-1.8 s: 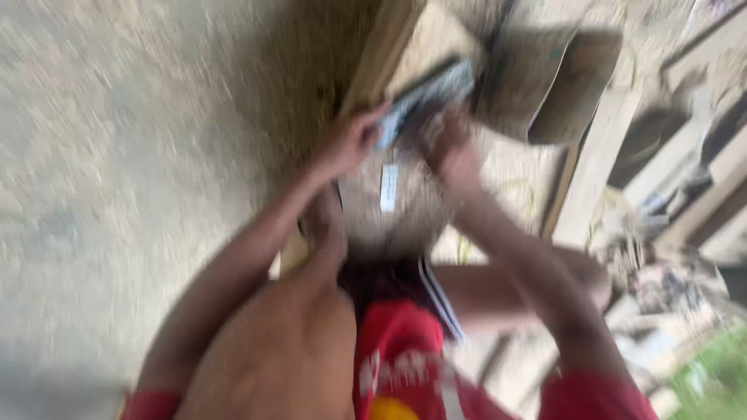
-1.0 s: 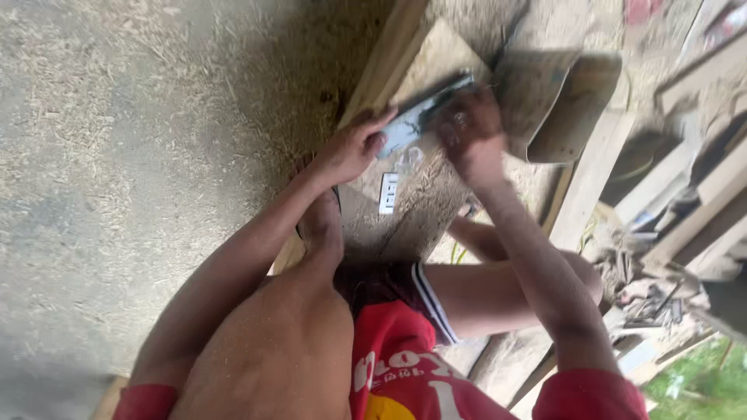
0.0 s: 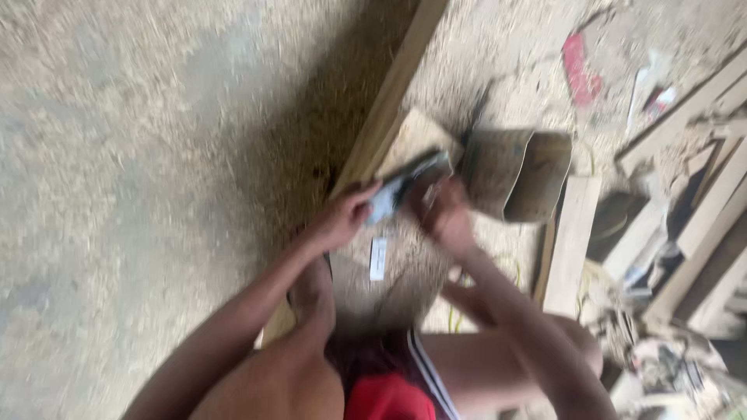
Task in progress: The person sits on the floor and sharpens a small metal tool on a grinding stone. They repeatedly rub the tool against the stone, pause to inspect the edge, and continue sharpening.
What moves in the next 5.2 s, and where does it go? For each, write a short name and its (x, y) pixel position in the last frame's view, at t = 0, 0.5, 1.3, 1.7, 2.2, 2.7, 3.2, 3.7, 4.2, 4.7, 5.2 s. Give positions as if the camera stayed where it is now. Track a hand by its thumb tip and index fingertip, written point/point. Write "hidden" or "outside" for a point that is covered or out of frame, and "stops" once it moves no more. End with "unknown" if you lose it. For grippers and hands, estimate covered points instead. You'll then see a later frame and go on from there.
small slotted metal planer blade: hidden hidden hidden hidden (407, 197) (467, 236) (502, 267) (509, 284) (437, 186) hidden hidden
left hand: (373, 193)/(385, 162) (370, 208)/(382, 181) (368, 205)/(379, 178) (368, 202)/(380, 172) (367, 205)/(380, 176) (441, 249)/(455, 207) (466, 287)/(478, 267) (479, 309)/(497, 279) (394, 173)/(400, 158) (361, 197)/(360, 180) (364, 196)/(366, 183)
right hand: (417, 192)/(425, 167) (401, 223)/(403, 205) (401, 246)/(387, 243) (398, 218)/(397, 204) (402, 221)/(404, 211) (501, 236)/(477, 230) (526, 258)/(501, 262) (528, 269)/(504, 278) (458, 178)/(444, 182) (424, 190)/(418, 164) (411, 196)/(425, 165)

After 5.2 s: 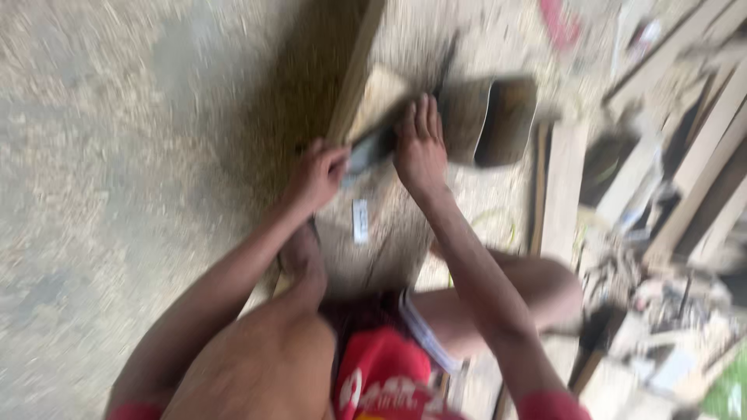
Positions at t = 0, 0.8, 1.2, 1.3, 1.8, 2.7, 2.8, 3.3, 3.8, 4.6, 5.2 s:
small slotted metal planer blade: hidden hidden (372, 166) (372, 166) (372, 166) hidden hidden hidden hidden hidden (371, 149)
left hand: (348, 161)/(348, 148) (343, 159)/(345, 145) (356, 160)/(360, 134) (367, 163)/(371, 136) (350, 136)/(352, 117) (354, 155)/(354, 136) (356, 154)/(358, 137) (359, 144)/(363, 128) (358, 136)/(364, 120) (340, 108)/(341, 98) (366, 142)/(370, 141)
right hand: (394, 156)/(403, 123) (391, 152)/(389, 117) (433, 149)/(434, 129) (486, 110)/(487, 114) (496, 86)/(485, 89) (398, 134)/(417, 105) (392, 144)/(404, 114) (389, 128)/(397, 104) (365, 153)/(375, 123) (373, 165)/(383, 119) (380, 180)/(394, 145)

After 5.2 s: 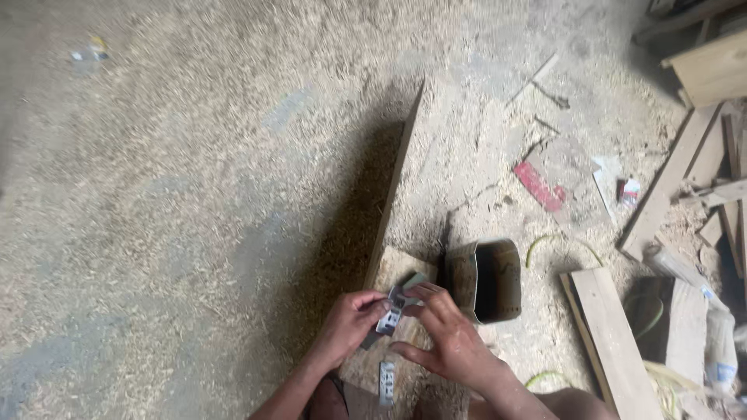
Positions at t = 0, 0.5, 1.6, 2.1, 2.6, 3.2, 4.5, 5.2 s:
small slotted metal planer blade: (392, 315) (408, 342) hidden hidden hidden hidden hidden hidden
left hand: (388, 310)/(393, 308) (393, 342)/(405, 314) (371, 339)/(375, 320) (376, 339)/(383, 318) stops
right hand: (402, 344)/(410, 310) (401, 375)/(418, 336) (396, 344)/(388, 335) (407, 332)/(407, 320) (418, 312)/(412, 302) (416, 333)/(417, 321) (408, 323)/(410, 313) (402, 352)/(399, 344)

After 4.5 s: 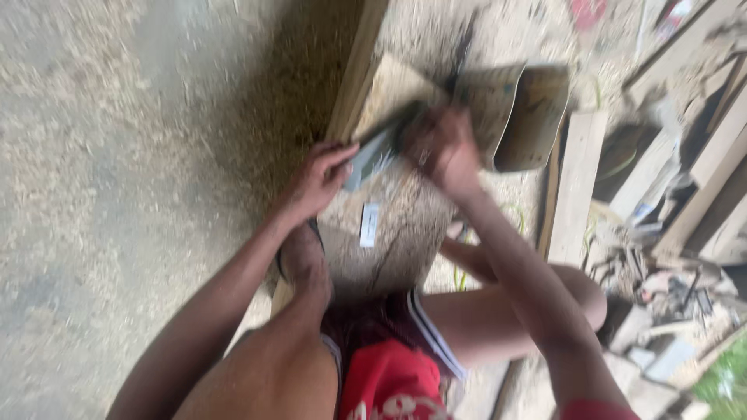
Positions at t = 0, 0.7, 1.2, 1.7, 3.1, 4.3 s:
small slotted metal planer blade: hidden hidden hidden hidden (469, 173) (500, 227)
left hand: (351, 170)/(360, 146) (352, 166)/(360, 144) (343, 171)/(352, 150) (347, 167)/(356, 146) (418, 197)/(429, 158) (457, 264)/(482, 264)
right hand: (391, 156)/(395, 146) (382, 188)/(380, 180) (390, 169)/(387, 157) (414, 139)/(413, 131) (512, 175)/(485, 160) (529, 229)/(484, 201)

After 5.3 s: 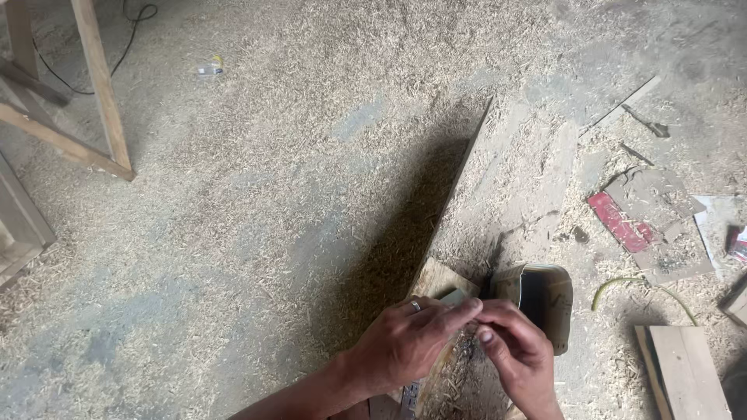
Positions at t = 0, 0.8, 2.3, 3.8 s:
small slotted metal planer blade: hidden (451, 317) (451, 340) (448, 326)
left hand: (463, 331)/(474, 298) (432, 319)/(435, 276) (415, 342)/(417, 332) (419, 344)/(419, 332)
right hand: (479, 337)/(471, 319) (477, 331)/(471, 317) (478, 360)/(488, 349) (475, 329)/(475, 322)

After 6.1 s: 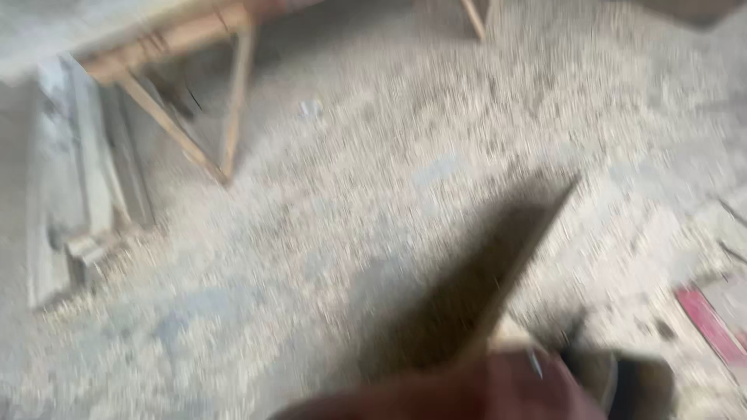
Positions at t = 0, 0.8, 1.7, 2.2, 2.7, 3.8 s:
small slotted metal planer blade: hidden hidden hidden hidden (555, 401) (544, 415)
left hand: outside (456, 405)/(458, 387) (464, 409)/(464, 398) (538, 417)/(541, 405) (552, 400)/(562, 389) (501, 418)/(521, 397)
right hand: (523, 381)/(539, 354) (507, 417)/(509, 381) (509, 417)/(524, 385) (548, 411)/(547, 397) (614, 400)/(627, 407) (528, 416)/(541, 392)

